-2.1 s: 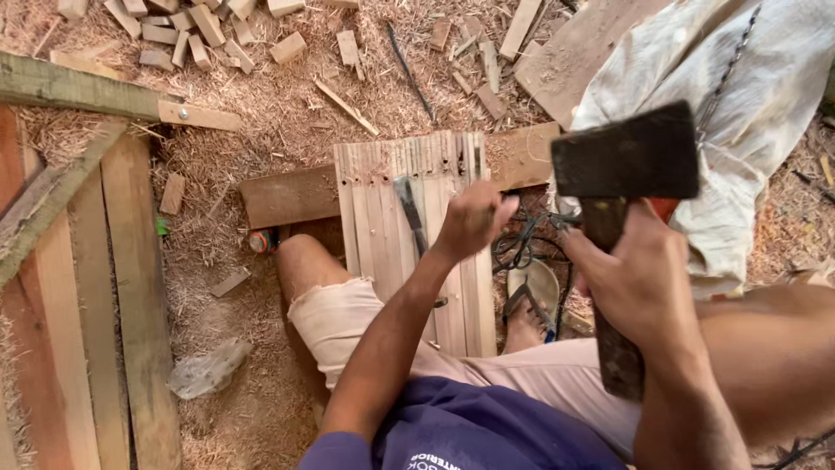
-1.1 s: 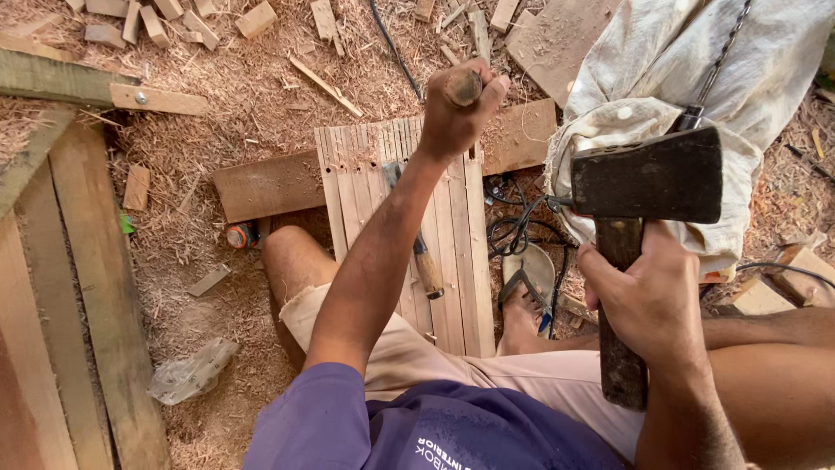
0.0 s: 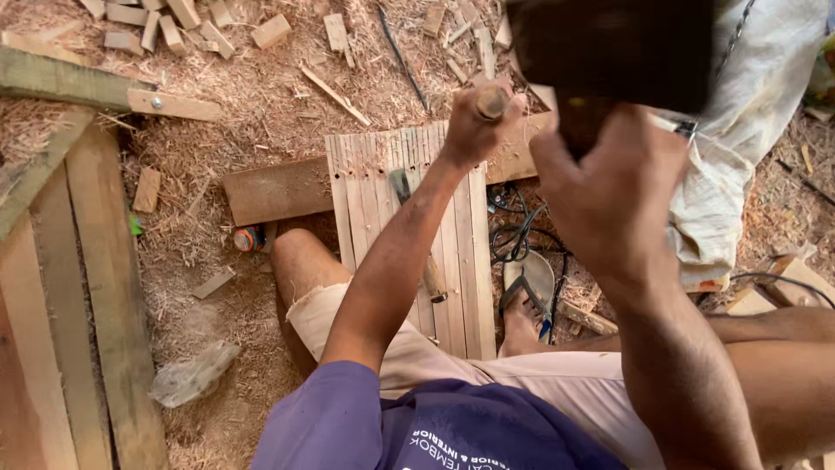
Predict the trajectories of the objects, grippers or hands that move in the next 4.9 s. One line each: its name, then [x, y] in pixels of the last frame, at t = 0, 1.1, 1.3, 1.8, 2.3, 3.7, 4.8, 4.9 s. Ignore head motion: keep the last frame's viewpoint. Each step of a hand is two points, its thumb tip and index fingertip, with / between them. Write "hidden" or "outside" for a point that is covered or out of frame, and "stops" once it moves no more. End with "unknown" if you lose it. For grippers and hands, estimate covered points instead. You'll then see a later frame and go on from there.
hatchet with dark head and wooden handle: [594, 98] [620, 33] [509, 99] [513, 88] [602, 282] [598, 262] [507, 127] [521, 111]
long narrow chisel with wooden handle: [489, 106] [480, 51] [478, 121] [479, 111] [460, 45] [448, 102] [483, 153] [453, 89]
left hand: [516, 98]/[504, 117] [505, 40]/[504, 57] [514, 102]/[512, 102] [497, 47]/[497, 62] [481, 27]/[485, 51] [479, 88]/[479, 104] [505, 111]/[505, 110] [498, 62]/[496, 67]
right hand: [557, 128]/[583, 103] [553, 76]/[572, 73] [501, 135]/[522, 110] [518, 133]/[528, 102] [572, 302]/[585, 316] [566, 277]/[574, 279] [506, 162]/[520, 128] [517, 157]/[532, 122]

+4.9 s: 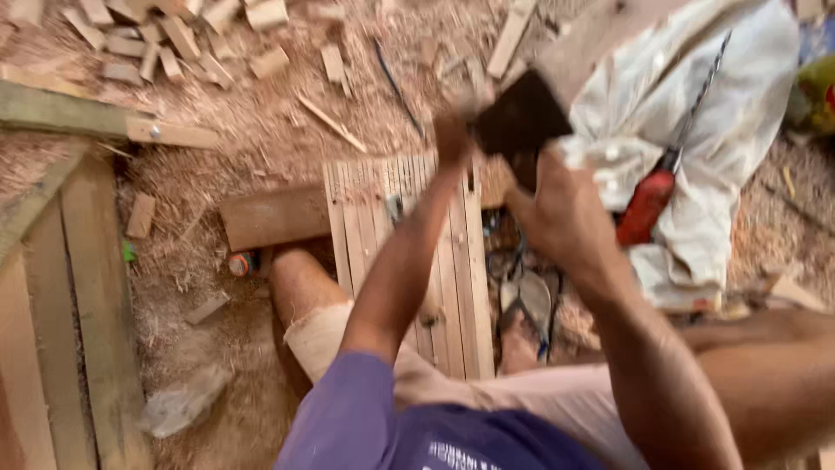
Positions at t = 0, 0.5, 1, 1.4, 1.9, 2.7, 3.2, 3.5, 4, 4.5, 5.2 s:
hatchet with dark head and wooden handle: [522, 144] [502, 101] [501, 82] [526, 47] [541, 32] [527, 180] [521, 184] [521, 186] [525, 183] [522, 146] [565, 117]
long narrow chisel with wooden handle: [455, 120] [467, 120] [467, 108] [470, 92] [468, 88] [469, 72] [473, 91] [471, 56] [456, 151] [484, 163] [485, 109]
left hand: [498, 95]/[496, 99] [491, 90]/[493, 93] [491, 77]/[485, 99] [495, 80]/[497, 96] [490, 68]/[493, 81] [494, 62]/[492, 80] [477, 48]/[486, 72] [489, 45]/[490, 61] [482, 134]/[482, 153] [505, 151]/[502, 162] [525, 111]/[519, 134]
right hand: [519, 187]/[533, 153] [511, 138]/[518, 103] [508, 117]/[516, 90] [513, 79]/[526, 43] [525, 78]/[538, 46] [502, 194]/[508, 197] [501, 196]/[512, 202] [501, 195]/[516, 200] [504, 195]/[513, 203] [521, 177]/[541, 169] [575, 170]/[589, 148]

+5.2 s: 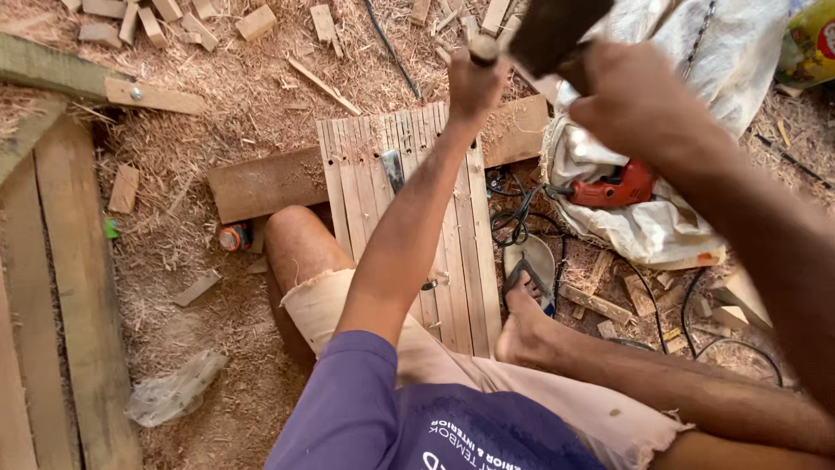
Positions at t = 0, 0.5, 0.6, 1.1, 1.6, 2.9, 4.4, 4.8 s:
hatchet with dark head and wooden handle: [568, 52] [680, 168] [640, 192] [541, 182] [544, 183] [581, 21] hidden outside
long narrow chisel with wooden handle: [483, 55] [477, 104] [479, 187] [486, 219] [451, 58] outside outside [461, 9]
left hand: [525, 53]/[519, 81] [508, 76]/[501, 100] [510, 142]/[501, 166] [514, 210]/[498, 228] [482, 29]/[483, 54] outside outside/[483, 14] outside/[491, 22]
right hand: [579, 109]/[593, 86] [680, 205]/[700, 181] [632, 222]/[647, 210] [535, 199]/[544, 191] [537, 203]/[553, 193] [565, 56]/[581, 46] unknown

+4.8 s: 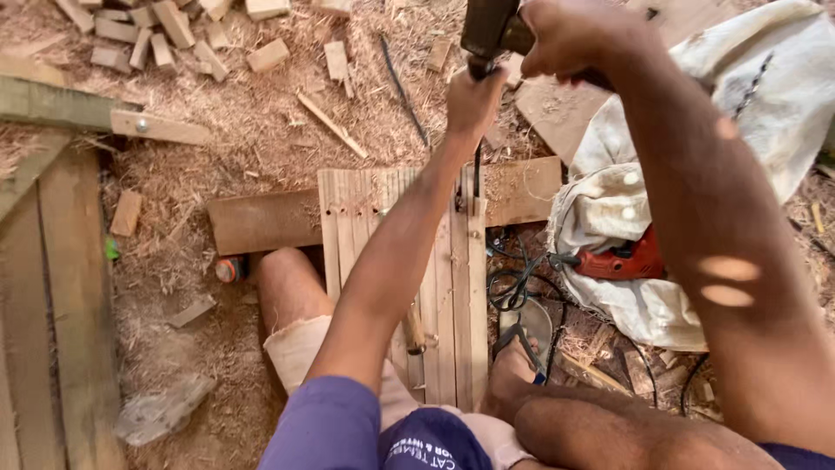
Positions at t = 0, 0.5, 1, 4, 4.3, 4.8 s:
hatchet with dark head and wooden handle: [511, 33] [660, 198] [634, 196] [595, 126] [589, 136] [592, 133]
long narrow chisel with wooden handle: [479, 72] [468, 111] [444, 131] [473, 77] [468, 80] [466, 84]
left hand: [515, 64]/[508, 88] [493, 111]/[491, 129] [481, 114]/[480, 138] [504, 65]/[501, 83] [496, 72]/[493, 95] [492, 74]/[492, 97]
right hand: [525, 71]/[535, 45] [633, 219]/[645, 224] [612, 222]/[625, 218] [524, 78]/[533, 75] [524, 86]/[533, 71] [531, 87]/[541, 65]

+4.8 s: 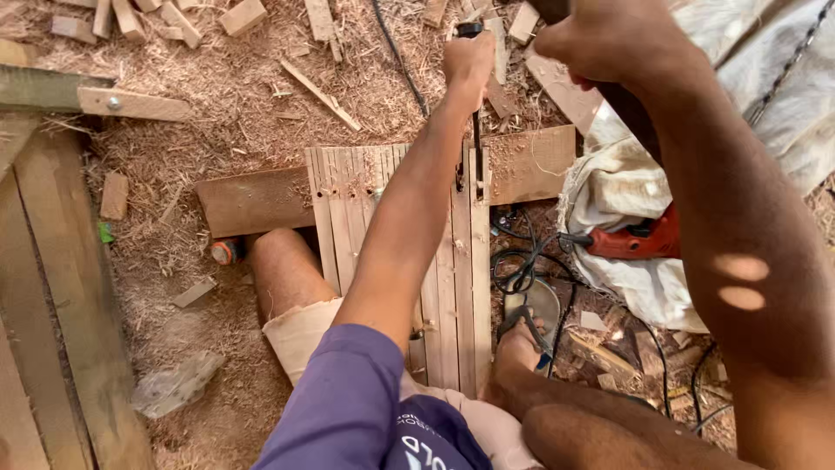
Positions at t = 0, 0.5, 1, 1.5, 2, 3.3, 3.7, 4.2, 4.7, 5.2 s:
hatchet with dark head and wooden handle: [613, 94] [538, 56] [562, 217] [563, 220] [585, 220] [589, 212] [613, 219] [602, 250] [614, 256] [629, 236]
long narrow chisel with wooden handle: [468, 37] [472, 58] [466, 47] [411, 151] [460, 165] [479, 91] [480, 96] [474, 267] [485, 267] [482, 148]
left hand: [499, 23]/[498, 51] [493, 49]/[495, 65] [492, 45]/[487, 70] [459, 124]/[458, 158] [501, 143]/[492, 175] [517, 102]/[510, 118] [507, 127]/[505, 147] [517, 220]/[505, 232] [505, 273]/[492, 284] [513, 141]/[499, 161]
right hand: [543, 39]/[556, 11] [535, 97]/[545, 78] [545, 235]/[553, 237] [546, 239]/[555, 241] [558, 241]/[571, 238] [571, 241]/[596, 224] [588, 246]/[612, 237] [580, 266]/[590, 253] [587, 271]/[601, 250] [599, 256]/[617, 245]

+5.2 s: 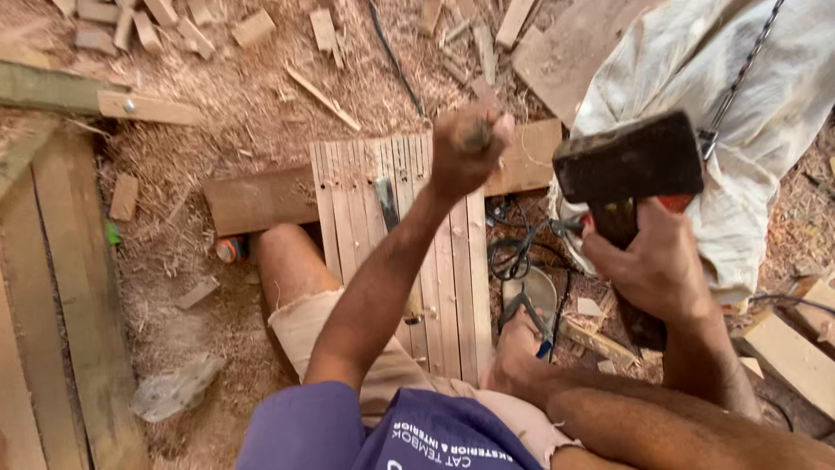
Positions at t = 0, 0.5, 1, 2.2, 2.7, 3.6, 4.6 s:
hatchet with dark head and wooden handle: [614, 209] [747, 81] [670, 111] [601, 116] [509, 36] [618, 110] [562, 223]
long narrow chisel with wooden handle: [475, 136] [476, 107] [475, 29] [482, 52] [486, 70] [485, 59] [403, 109]
left hand: [503, 127]/[491, 148] [509, 96]/[501, 119] [505, 11]/[500, 34] [505, 51]/[505, 63] [510, 51]/[503, 74] [507, 48]/[504, 68] [444, 100]/[443, 118]
right hand: [588, 229]/[604, 219] [611, 125]/[624, 151] [573, 66]/[582, 31] [512, 49]/[522, 35] [525, 63]/[534, 50] [524, 52]/[536, 53] [547, 244]/[556, 244]

